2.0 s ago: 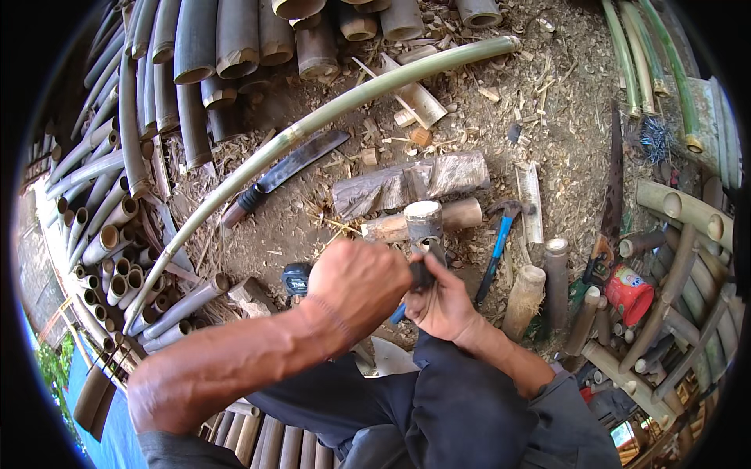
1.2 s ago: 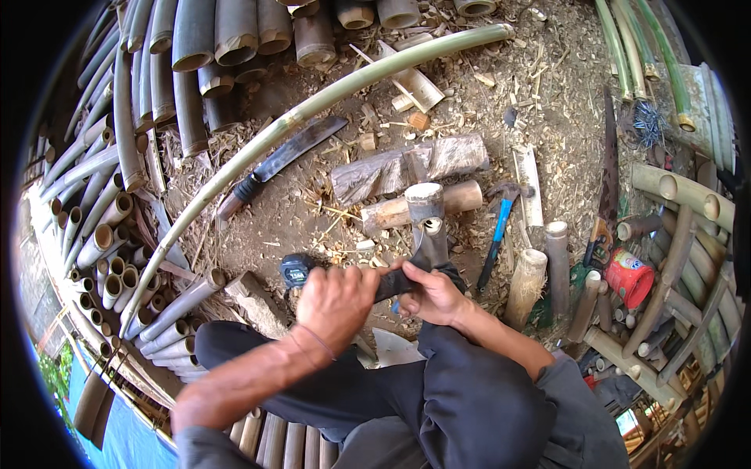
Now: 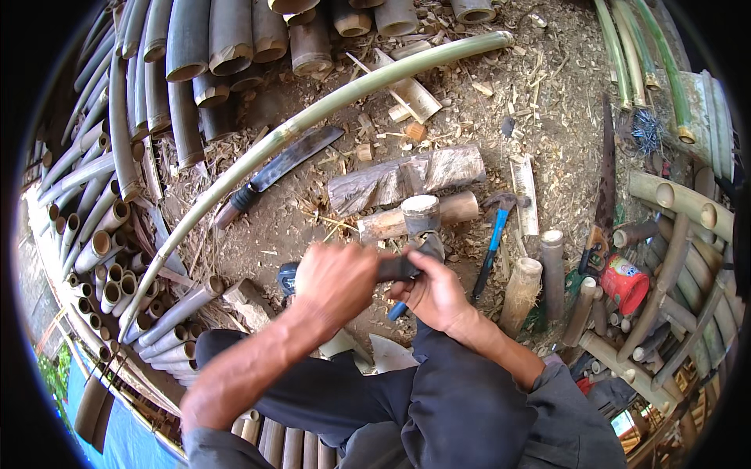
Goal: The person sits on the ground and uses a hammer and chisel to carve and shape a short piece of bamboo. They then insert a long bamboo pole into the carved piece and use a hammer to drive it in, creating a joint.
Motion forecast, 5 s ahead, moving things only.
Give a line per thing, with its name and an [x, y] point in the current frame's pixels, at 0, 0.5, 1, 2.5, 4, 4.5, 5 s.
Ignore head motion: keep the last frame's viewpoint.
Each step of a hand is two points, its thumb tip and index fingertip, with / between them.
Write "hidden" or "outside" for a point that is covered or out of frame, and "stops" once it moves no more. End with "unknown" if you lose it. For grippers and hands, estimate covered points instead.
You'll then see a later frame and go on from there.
curved carving knife with dark handle: [395, 267] [404, 245] [467, 282] [488, 239] [494, 273] [443, 295] [484, 254]
left hand: [365, 280]/[358, 278] [393, 250]/[389, 250] [478, 308]/[456, 301] [431, 240]/[455, 224] [452, 254]/[472, 248] [438, 265]/[443, 270] [438, 250]/[454, 262]
right hand: [416, 252]/[402, 248] [436, 239]/[420, 236] [466, 289]/[462, 261] [472, 264]/[469, 251] [477, 284]/[477, 260] [436, 303]/[441, 270] [465, 270]/[466, 257]

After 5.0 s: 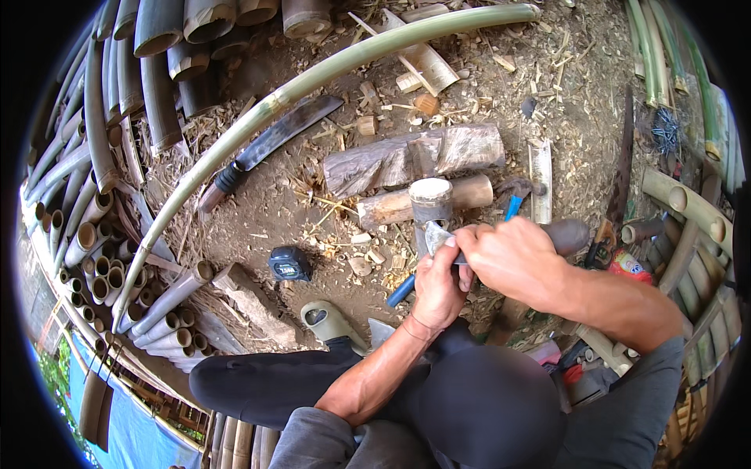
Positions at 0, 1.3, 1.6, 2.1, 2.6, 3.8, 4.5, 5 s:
curved carving knife with dark handle: [499, 246] [458, 281] [391, 279] [387, 277] [400, 230] [422, 289] [430, 285] [385, 267]
left hand: [449, 238]/[466, 253] [443, 332]/[435, 285] [382, 305]/[371, 290] [378, 306]/[363, 292] [403, 251]/[392, 250] [396, 319]/[391, 302] [412, 317]/[406, 287] [369, 278]/[358, 270]
right hand: [477, 262]/[478, 248] [454, 269]/[446, 272] [396, 260]/[384, 271] [388, 258]/[374, 275] [448, 230]/[426, 228] [430, 270]/[417, 270] [432, 266]/[423, 268] [398, 254]/[389, 247]

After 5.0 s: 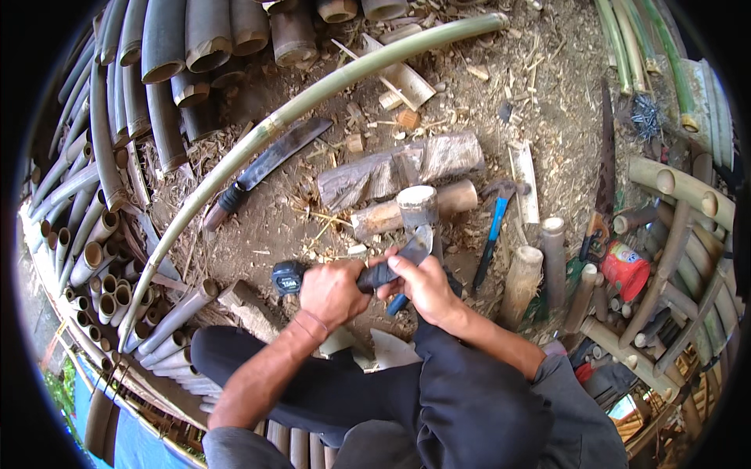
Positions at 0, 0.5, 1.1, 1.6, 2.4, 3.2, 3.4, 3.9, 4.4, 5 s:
curved carving knife with dark handle: [381, 273] [388, 238] [474, 272] [484, 230] [485, 225] [443, 283] [441, 286] [463, 274] [482, 262] [451, 290]
left hand: [367, 286]/[356, 279] [397, 259]/[378, 258] [473, 246]/[464, 276] [431, 236]/[457, 228] [425, 237]/[449, 225] [437, 256]/[438, 280] [433, 254]/[430, 273] [447, 252]/[465, 247] [453, 245]/[473, 237] [442, 261]/[440, 279]
right hand: [392, 260]/[384, 255] [438, 236]/[414, 244] [470, 282]/[466, 261] [467, 254]/[469, 251] [458, 256]/[455, 247] [434, 291]/[439, 265] [434, 297]/[435, 265] [474, 282]/[471, 257] [482, 272]/[480, 250] [440, 293]/[442, 266]

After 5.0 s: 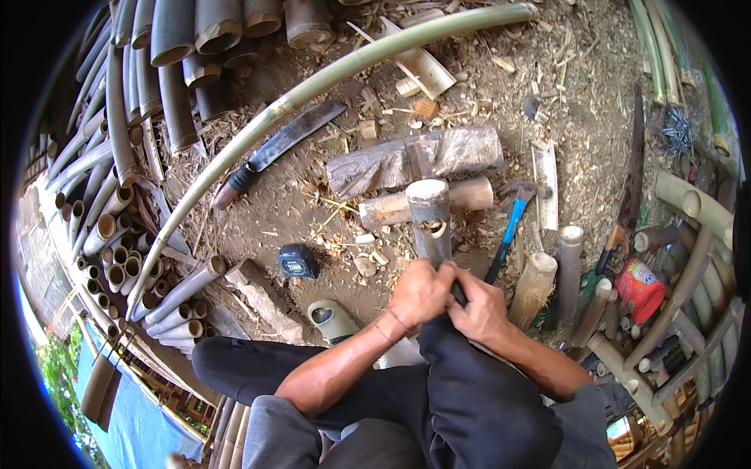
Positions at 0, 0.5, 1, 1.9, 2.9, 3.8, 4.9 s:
curved carving knife with dark handle: [458, 291] [506, 237] [476, 252] [408, 281] [377, 261] [393, 283] [442, 283]
left hand: [451, 260]/[447, 278] [446, 229]/[474, 227] [463, 236]/[474, 257] [395, 318]/[385, 300] [342, 260]/[342, 249] [358, 288]/[360, 279] [431, 321]/[421, 297]
right hand: [446, 293]/[451, 264] [478, 255]/[479, 241] [478, 266]/[479, 245] [405, 267]/[395, 283] [415, 256]/[394, 249] [417, 267]/[400, 266] [439, 267]/[434, 272]

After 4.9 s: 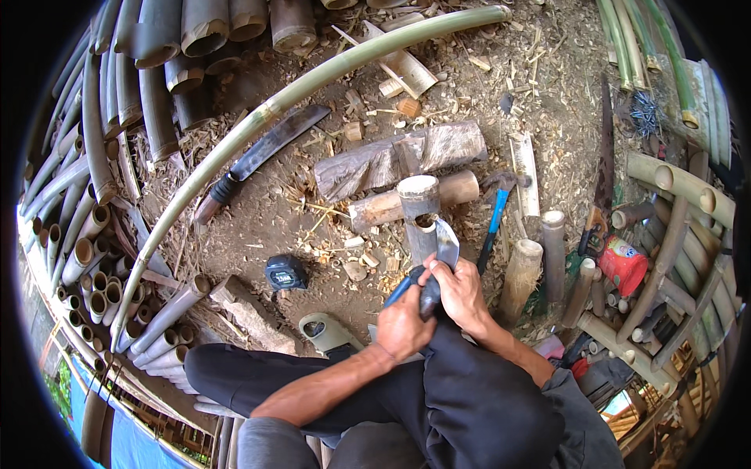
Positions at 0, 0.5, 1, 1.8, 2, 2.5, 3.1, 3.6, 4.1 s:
curved carving knife with dark handle: [435, 279] [380, 268] [397, 209] [497, 265] [496, 251] [482, 240] [460, 269] [484, 208] [497, 261]
left hand: [428, 318]/[415, 295] [364, 283]/[354, 277] [400, 232]/[388, 231] [495, 327]/[476, 265] [491, 295]/[486, 260] [456, 235]/[477, 254] [447, 255]/[444, 266] [428, 226]/[456, 246] [474, 330]/[457, 280]
right hand: [431, 263]/[427, 268] [391, 255]/[382, 254] [444, 224]/[426, 237] [475, 285]/[477, 259] [506, 266]/[489, 232] [480, 255]/[475, 242] [453, 276]/[448, 245] [462, 238]/[465, 230] [490, 244]/[475, 254]

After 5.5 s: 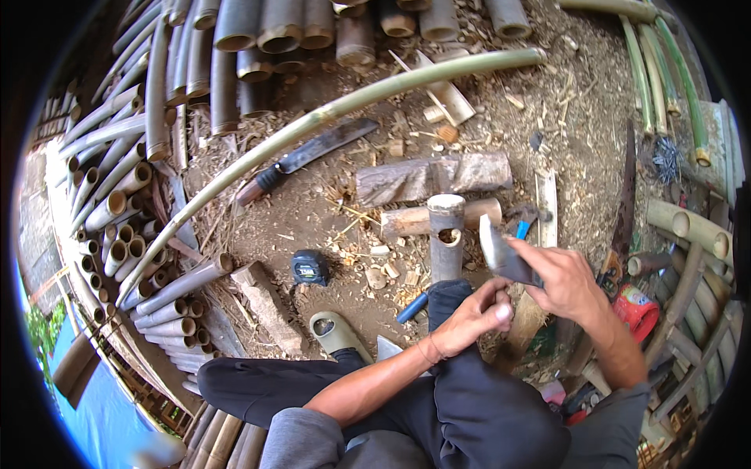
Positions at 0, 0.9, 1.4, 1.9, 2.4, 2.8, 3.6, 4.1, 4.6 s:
curved carving knife with dark handle: [519, 265] [461, 288] [595, 168] [595, 185] [586, 181] [580, 170] [558, 263] [502, 286] [528, 246]
left hand: [503, 306]/[511, 289] [460, 263]/[440, 293] [435, 326]/[420, 303] [337, 404]/[323, 377] [393, 367]/[377, 344] [461, 247]/[402, 229] [467, 261]/[442, 237] [473, 255]/[444, 234] [471, 256]/[446, 234]
right hand: [526, 280]/[515, 239] [448, 298]/[449, 271] [589, 182]/[599, 158] [449, 241]/[450, 237] [568, 207]/[594, 191] [575, 197]/[593, 184] [609, 248]/[584, 196] [508, 283]/[509, 218] [566, 199]/[540, 192]

